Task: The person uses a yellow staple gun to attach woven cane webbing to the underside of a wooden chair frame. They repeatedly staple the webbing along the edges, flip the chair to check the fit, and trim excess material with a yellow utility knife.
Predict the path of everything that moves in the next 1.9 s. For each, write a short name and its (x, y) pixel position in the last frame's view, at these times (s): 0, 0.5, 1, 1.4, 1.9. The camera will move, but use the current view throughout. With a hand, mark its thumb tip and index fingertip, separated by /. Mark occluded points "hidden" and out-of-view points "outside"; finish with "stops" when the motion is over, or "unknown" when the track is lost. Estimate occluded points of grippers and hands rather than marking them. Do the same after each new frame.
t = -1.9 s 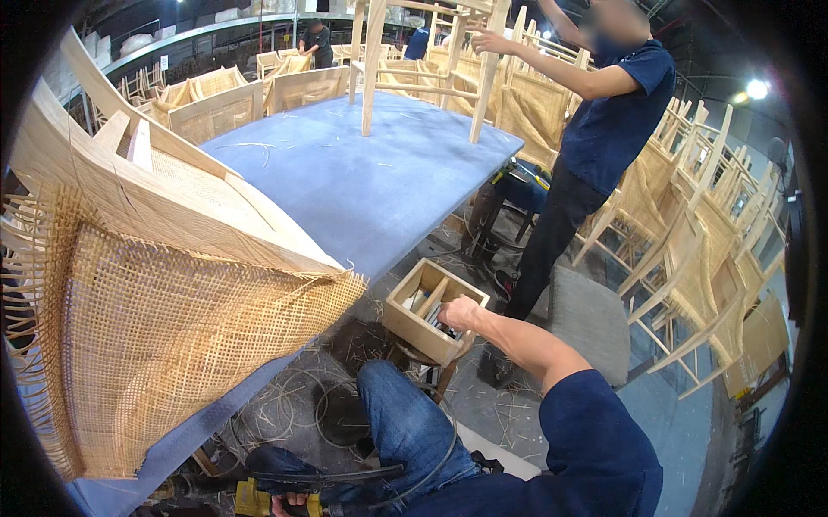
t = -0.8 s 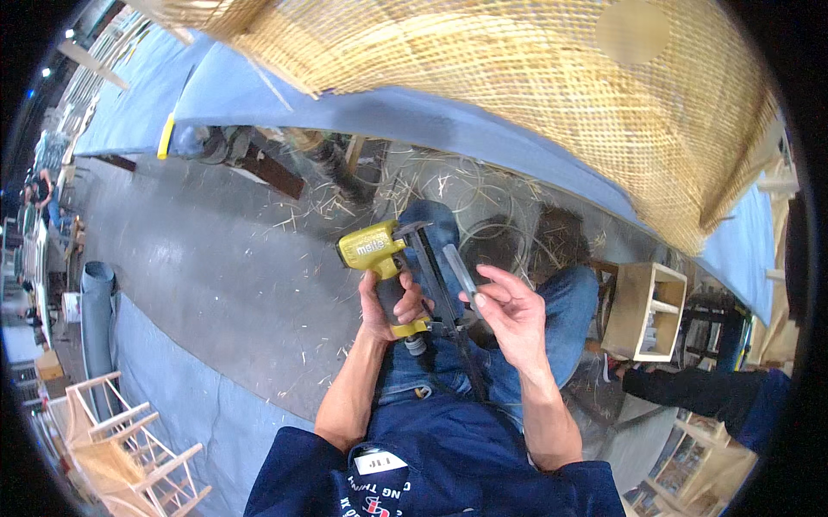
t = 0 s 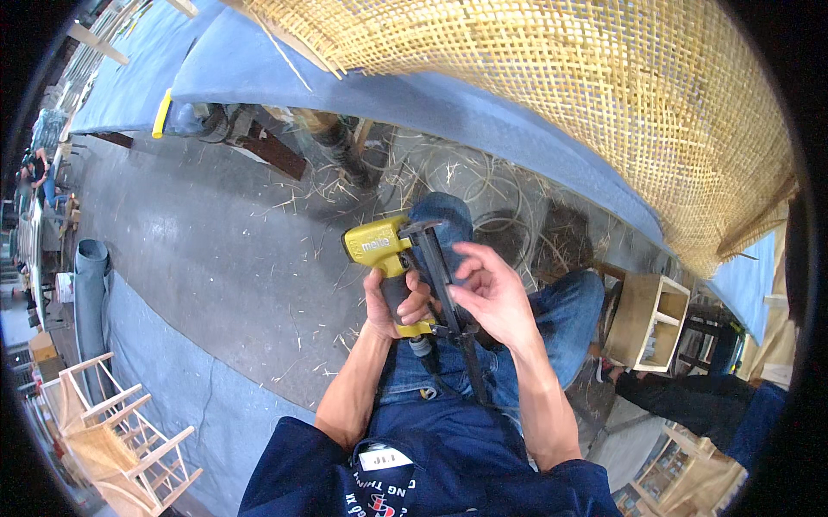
yellow staple gun: (397, 262) (396, 258) (425, 276) (476, 291) (495, 299)
left hand: (366, 265)/(409, 285) (363, 258)/(403, 275) (372, 265)/(416, 280) (418, 271)/(458, 295) (410, 284)/(473, 315)
right hand: (451, 292)/(453, 250) (513, 332)/(517, 304) (526, 383)/(515, 345) (534, 403)/(543, 359) (544, 429)/(574, 387)

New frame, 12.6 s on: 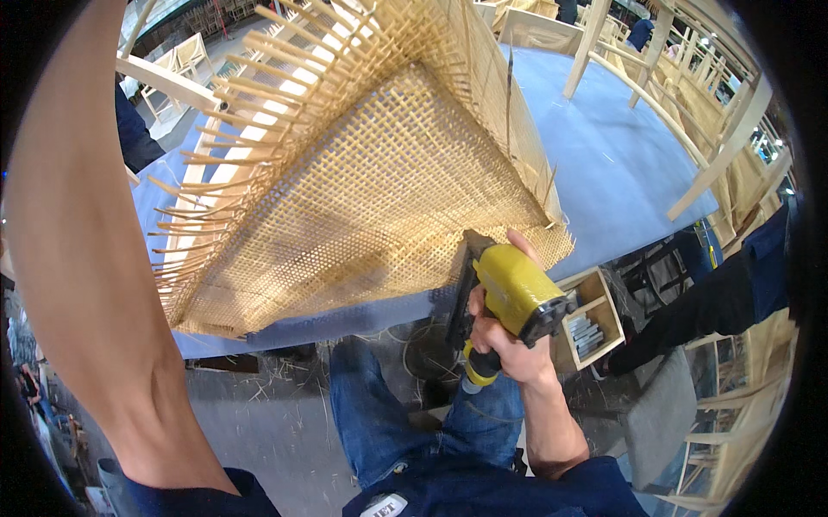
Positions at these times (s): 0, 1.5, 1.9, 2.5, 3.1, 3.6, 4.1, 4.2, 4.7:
yellow staple gun: (505, 295) (507, 301) (506, 310) (538, 324) (521, 289) (517, 291) (510, 294) stops
wooden chair frame with cane webbing: hidden hidden (328, 173) (325, 153) (348, 171) (346, 165) stops
right hand: (484, 326)/(512, 233) (484, 331)/(512, 237) (496, 341)/(527, 253) (521, 353)/(546, 270) (506, 321)/(518, 233) (500, 327)/(511, 237) (490, 328)/(506, 237) (487, 328)/(501, 237) (482, 326)/(502, 235)

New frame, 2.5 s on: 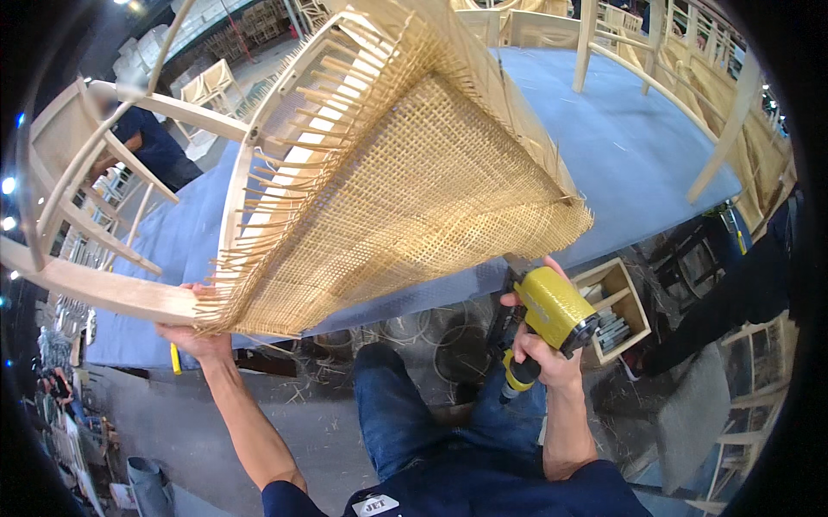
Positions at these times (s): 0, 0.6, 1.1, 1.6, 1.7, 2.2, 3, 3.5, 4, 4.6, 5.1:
yellow staple gun: (542, 313) (522, 278) (517, 279) (509, 282) (506, 282) (504, 284) (489, 279) (485, 281) (518, 280) (507, 278) (499, 286)
wooden chair frame with cane webbing: (349, 168) (372, 182) (369, 178) (370, 174) (369, 176) (365, 173) (350, 166) (349, 165) (367, 173) (367, 176) (366, 183)
left hand: (157, 312)/(184, 285) (158, 325)/(179, 295) (162, 322)/(180, 290) (165, 315)/(184, 286) (165, 317)/(185, 289) (166, 313)/(188, 283) (171, 315)/(192, 286) (169, 316)/(194, 285) (187, 328)/(209, 292) (193, 326)/(216, 294) (194, 332)/(218, 304)
right hand: (525, 340)/(549, 260) (509, 309)/(519, 227) (502, 314)/(509, 229) (492, 314)/(503, 229) (489, 315)/(499, 230) (484, 313)/(499, 228) (472, 315)/(483, 229) (473, 316)/(478, 229) (503, 314)/(511, 230) (491, 311)/(498, 223) (485, 319)/(484, 234)

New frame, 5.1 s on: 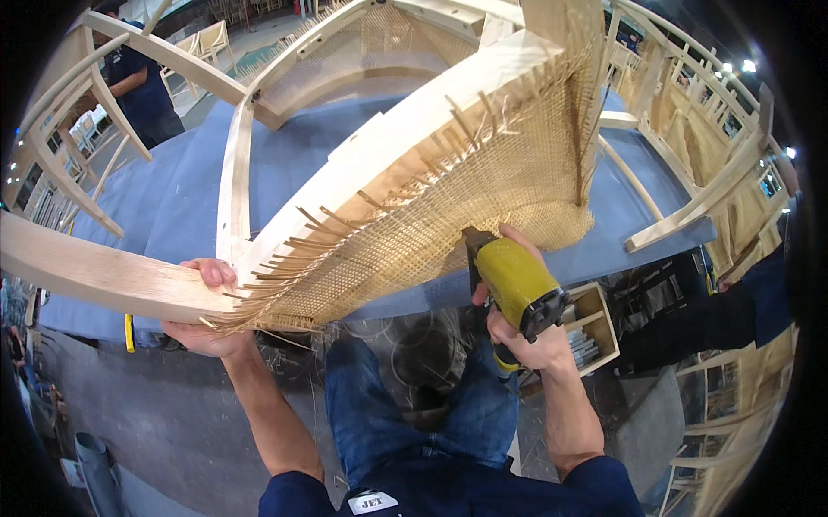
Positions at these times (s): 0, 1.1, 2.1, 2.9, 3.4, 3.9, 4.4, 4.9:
yellow staple gun: (514, 287) (504, 292) (488, 297) (481, 302) (501, 315) (494, 308) (483, 309) (474, 317)
wooden chair frame with cane webbing: (369, 162) (355, 161) (336, 181) (329, 192) (348, 177) (350, 190) stops
left hand: (159, 306)/(192, 273) (162, 292)/(196, 259) (161, 300)/(196, 263) (168, 303)/(199, 265) (177, 301)/(219, 263) (183, 315)/(219, 269) (180, 302)/(219, 262) (181, 300)/(222, 254)
right hand: (497, 319)/(503, 233) (489, 327)/(494, 237) (471, 329)/(479, 243) (460, 336)/(472, 243) (483, 346)/(494, 255) (471, 339)/(481, 254) (470, 343)/(470, 255) (459, 350)/(460, 264)

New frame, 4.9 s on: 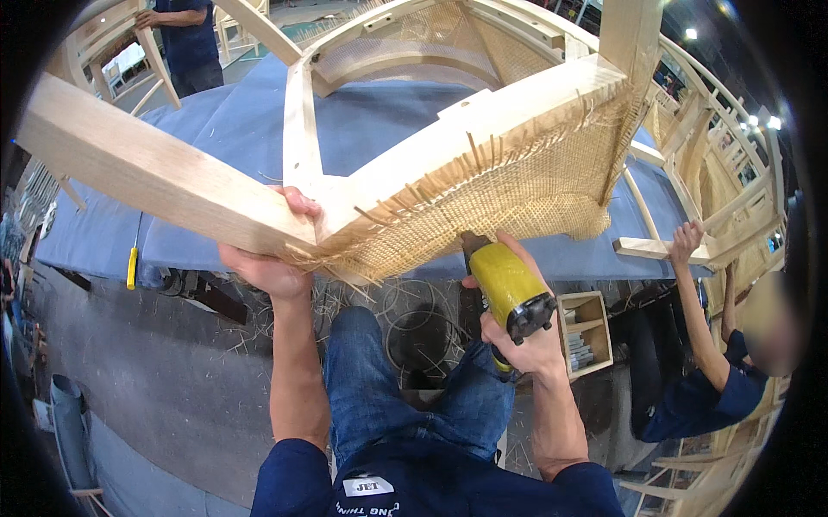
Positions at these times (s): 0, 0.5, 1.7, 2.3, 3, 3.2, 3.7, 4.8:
yellow staple gun: (506, 288) (491, 289) (476, 302) (472, 302) (462, 305) (461, 301) (453, 311) (435, 322)
wooden chair frame with cane webbing: (414, 149) (406, 155) (394, 167) (392, 171) (392, 162) (389, 168) (383, 165) (368, 175)
right hand: (488, 319)/(500, 238) (476, 317)/(487, 235) (460, 326)/(472, 248) (462, 327)/(469, 249) (450, 333)/(459, 254) (446, 330)/(452, 254) (445, 339)/(447, 257) (428, 341)/(428, 268)

